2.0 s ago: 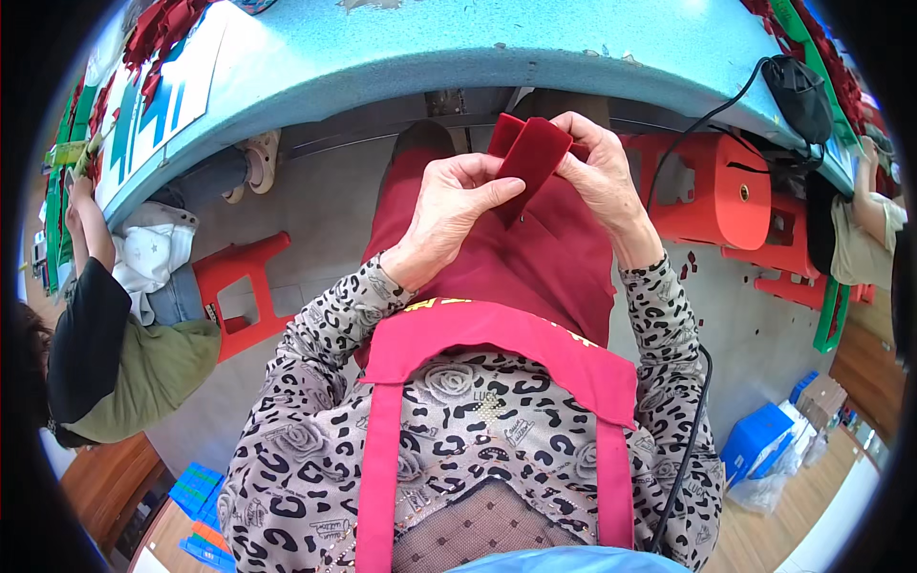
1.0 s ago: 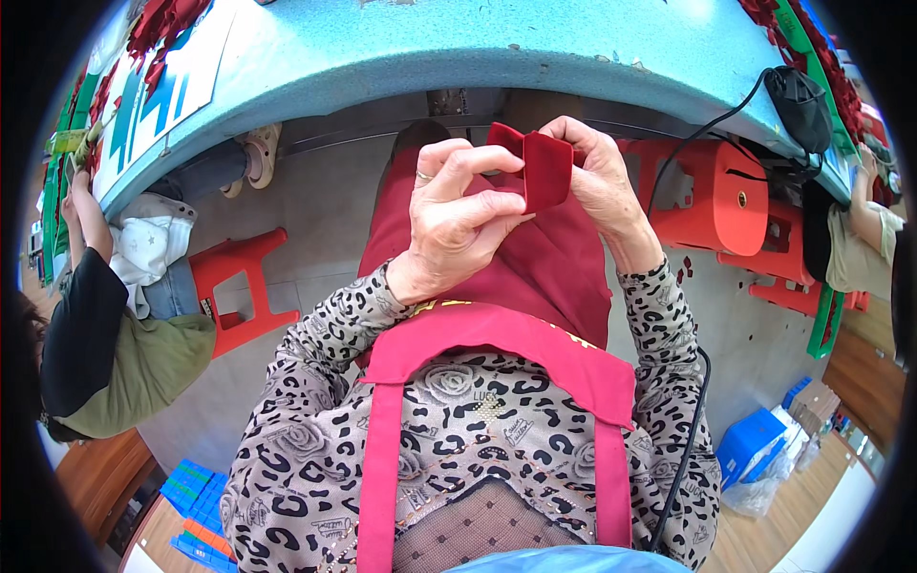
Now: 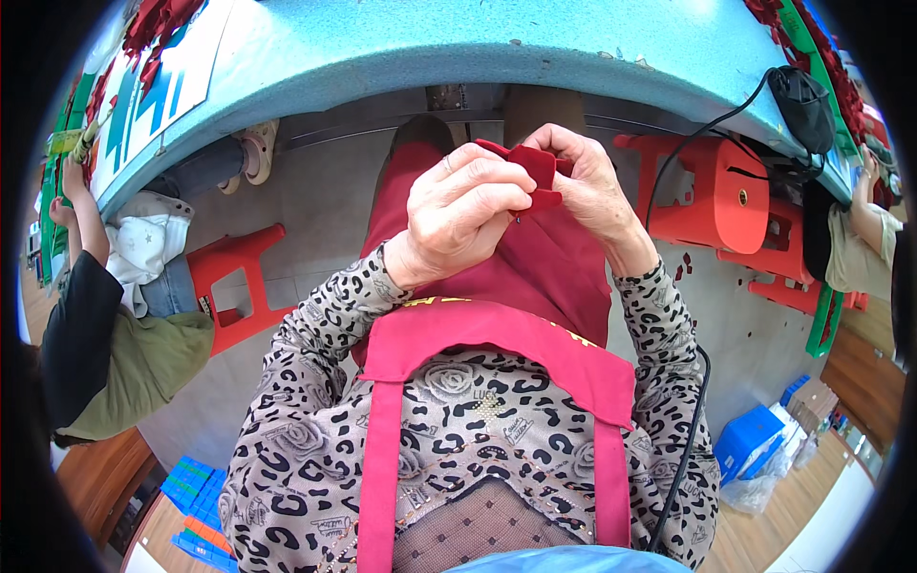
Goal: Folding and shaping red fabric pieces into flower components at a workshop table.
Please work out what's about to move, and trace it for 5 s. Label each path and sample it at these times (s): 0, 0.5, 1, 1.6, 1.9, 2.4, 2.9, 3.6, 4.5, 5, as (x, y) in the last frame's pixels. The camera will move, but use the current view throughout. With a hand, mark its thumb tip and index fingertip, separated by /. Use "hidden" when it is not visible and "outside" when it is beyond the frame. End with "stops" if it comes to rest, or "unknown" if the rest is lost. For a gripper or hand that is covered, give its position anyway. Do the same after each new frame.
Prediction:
red velvet ribbon: (534, 172) (554, 191) (623, 191) (632, 187) (627, 189) (635, 181) (631, 170) (618, 163) (613, 159) (631, 171)
left hand: (512, 198)/(523, 194) (529, 211)/(525, 206) (602, 207)/(609, 200) (622, 205)/(624, 193) (615, 209)/(616, 200) (620, 202)/(631, 192) (619, 197)/(623, 181) (608, 183)/(605, 174) (604, 177)/(601, 169) (619, 193)/(622, 190)
right hand: (521, 175)/(523, 164) (540, 172)/(535, 165) (603, 177)/(596, 175) (628, 186)/(619, 182) (624, 188)/(616, 182) (627, 179)/(620, 177) (627, 169)/(623, 166) (621, 166)/(613, 162) (617, 164)/(609, 159) (618, 168)/(614, 166)

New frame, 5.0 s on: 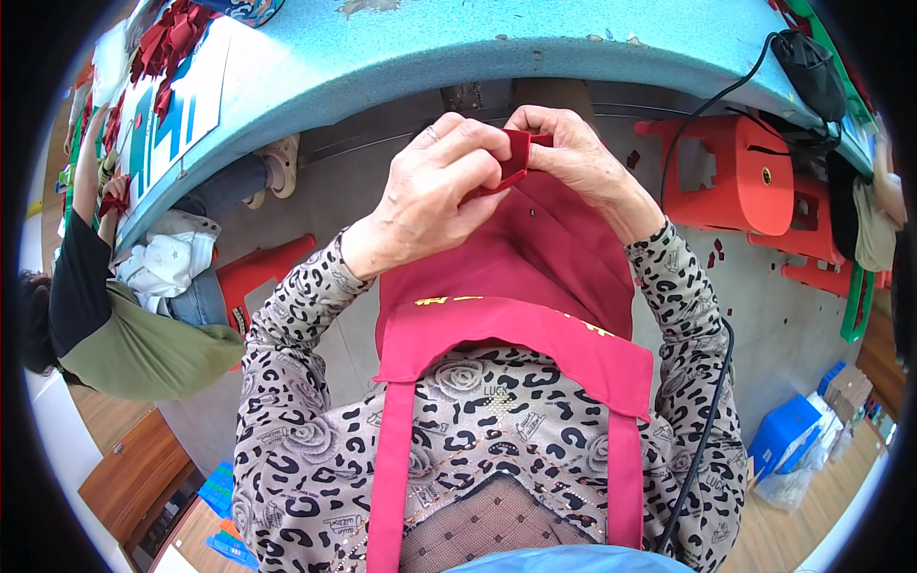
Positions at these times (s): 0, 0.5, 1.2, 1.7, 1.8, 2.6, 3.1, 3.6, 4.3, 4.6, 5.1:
red velvet ribbon: (514, 153) (521, 191) (512, 178) (502, 178) (499, 178) (503, 180) (507, 194) (489, 167) (453, 168) (448, 169) (453, 180)
left hand: (497, 182)/(486, 180) (506, 212)/(488, 207) (493, 208)/(473, 192) (480, 205)/(456, 191) (481, 207)/(458, 191) (476, 192)/(486, 188) (482, 198)/(497, 195) (506, 225)/(478, 160) (447, 214)/(440, 206) (451, 214)/(433, 190) (452, 235)/(449, 219)
right hand: (505, 153)/(506, 151) (508, 180)/(504, 178) (515, 180)/(501, 174) (505, 173)/(496, 171) (503, 173)/(495, 171) (495, 174)/(486, 172) (492, 173)/(483, 171) (481, 159)/(471, 154) (460, 161)/(463, 161) (458, 155)/(462, 158) (452, 157)/(456, 159)

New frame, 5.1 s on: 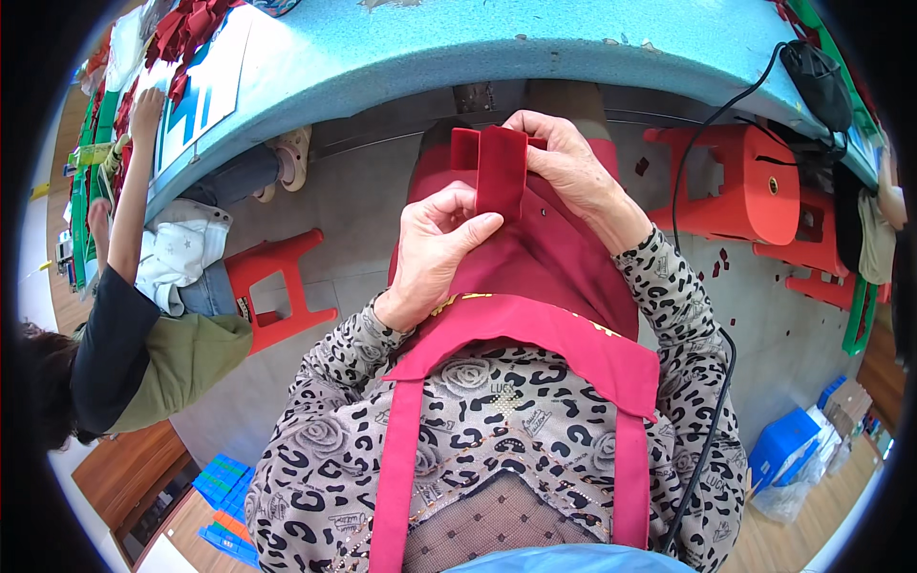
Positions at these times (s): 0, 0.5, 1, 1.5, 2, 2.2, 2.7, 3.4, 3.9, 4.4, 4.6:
red velvet ribbon: (499, 168) (507, 177) (500, 171) (488, 167) (491, 167) (500, 164) (504, 170) (509, 163) (513, 150) stops
left hand: (497, 221)/(494, 206) (504, 216)/(497, 204) (500, 211)/(500, 202) (481, 200)/(484, 183) (479, 169)/(477, 172) (485, 156)/(488, 163) (495, 159)/(498, 161) (498, 149)/(498, 154) (503, 141)/(504, 143) (501, 156)/(496, 155) (491, 167)/(492, 161)
right hand: (497, 145)/(499, 148) (493, 162)/(493, 159) (490, 170)/(490, 170) (482, 169)/(484, 168) (503, 166)/(497, 162) (511, 167)/(502, 161) (508, 177)/(502, 167) (509, 172)/(506, 162) (509, 156)/(507, 148) stops

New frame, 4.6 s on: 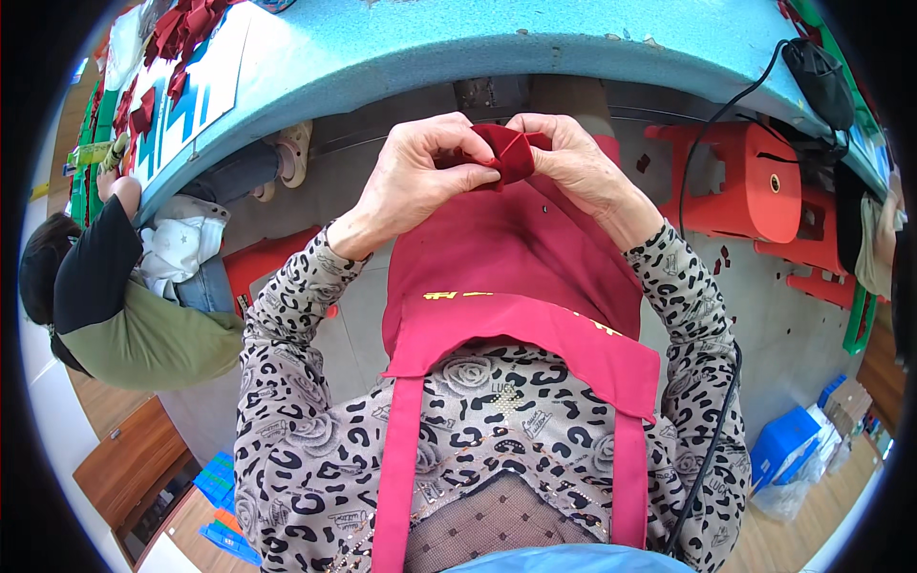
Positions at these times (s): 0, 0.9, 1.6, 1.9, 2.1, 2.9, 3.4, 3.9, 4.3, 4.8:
red velvet ribbon: (507, 152) (505, 153) (505, 163) (500, 169) (500, 171) (479, 152) (463, 143) (445, 137) (418, 153) (403, 168)
left hand: (484, 173)/(486, 168) (477, 174)/(490, 164) (479, 179)/(486, 165) (478, 182)/(488, 171) (476, 184)/(487, 172) (454, 165)/(462, 151) (438, 155)/(447, 142) (422, 150)/(431, 137) (403, 163)/(407, 155) (387, 177)/(394, 167)
right hand: (506, 155)/(498, 151) (501, 154)/(501, 148) (503, 166)/(504, 157) (498, 182)/(498, 164) (494, 184)/(494, 166) (483, 157)/(495, 139) (473, 136)/(509, 131) (456, 144)/(453, 130) (431, 167)/(415, 149) (413, 185)/(398, 165)

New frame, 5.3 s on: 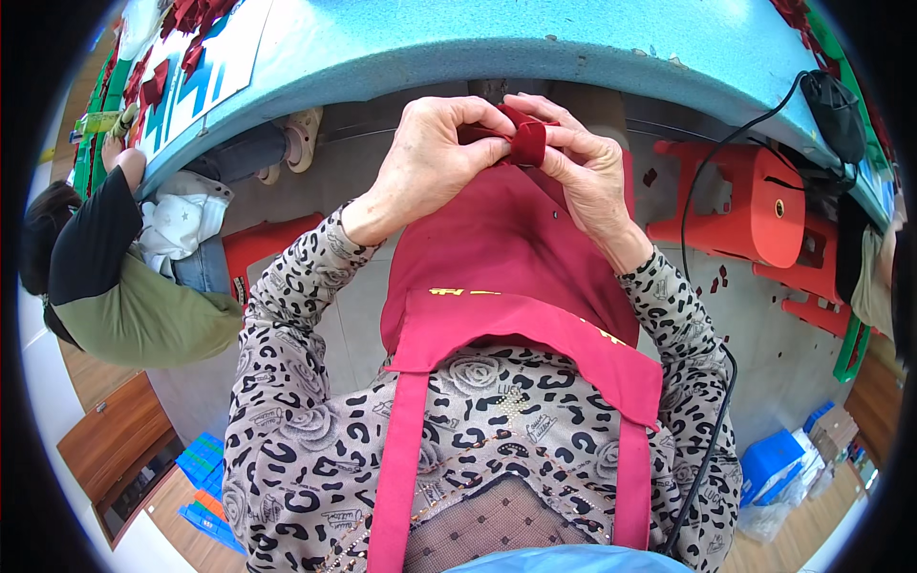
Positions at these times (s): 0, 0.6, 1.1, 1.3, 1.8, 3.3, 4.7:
red velvet ribbon: (526, 139) (484, 146) (495, 140) (497, 139) (501, 133) (445, 149) (432, 132)
left hand: (499, 145)/(508, 136) (465, 151)/(467, 141) (474, 147)/(476, 136) (478, 145)/(478, 134) (480, 143)/(483, 130) (431, 151)/(450, 126) (408, 126)/(413, 105)
right hand: (530, 155)/(520, 132) (488, 162)/(479, 139) (498, 154)/(487, 135) (500, 151)/(489, 132) (500, 143)/(495, 133) (473, 158)/(458, 148) (480, 129)/(471, 131)

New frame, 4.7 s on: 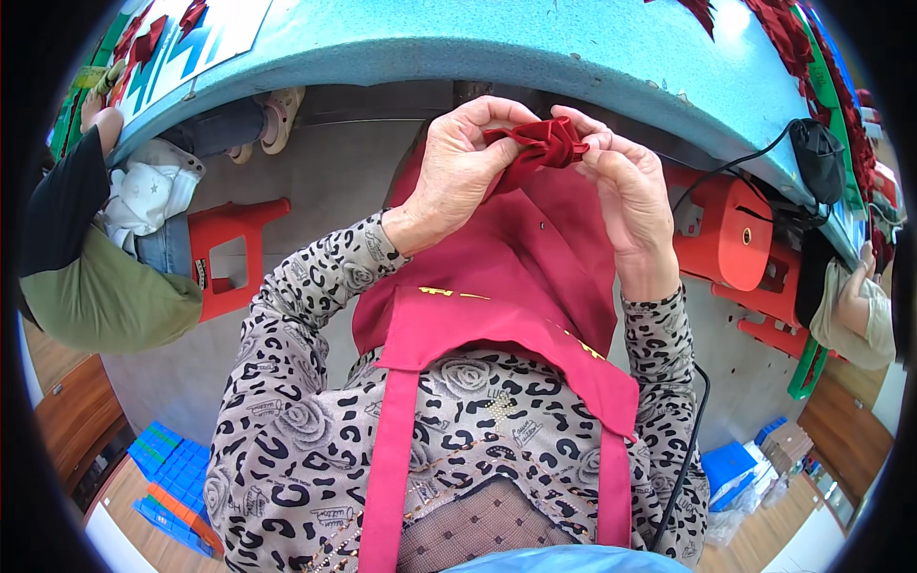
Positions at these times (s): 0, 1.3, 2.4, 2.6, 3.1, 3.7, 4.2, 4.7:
red velvet ribbon: (547, 146) (534, 149) (515, 161) (531, 164) (576, 154) (600, 174) (659, 135) (766, 141)
left hand: (524, 135)/(534, 118) (511, 140)/(523, 123) (465, 160)/(478, 165) (477, 159)/(494, 165) (521, 146)/(543, 152) (569, 162)/(580, 170) (635, 106)/(632, 137) (770, 89)/(734, 123)
right hand: (588, 154)/(582, 154) (570, 159)/(570, 165) (547, 176)/(548, 181) (565, 179)/(561, 183) (612, 170)/(604, 173) (637, 179)/(633, 189) (702, 155)/(709, 167) (793, 165)/(813, 179)

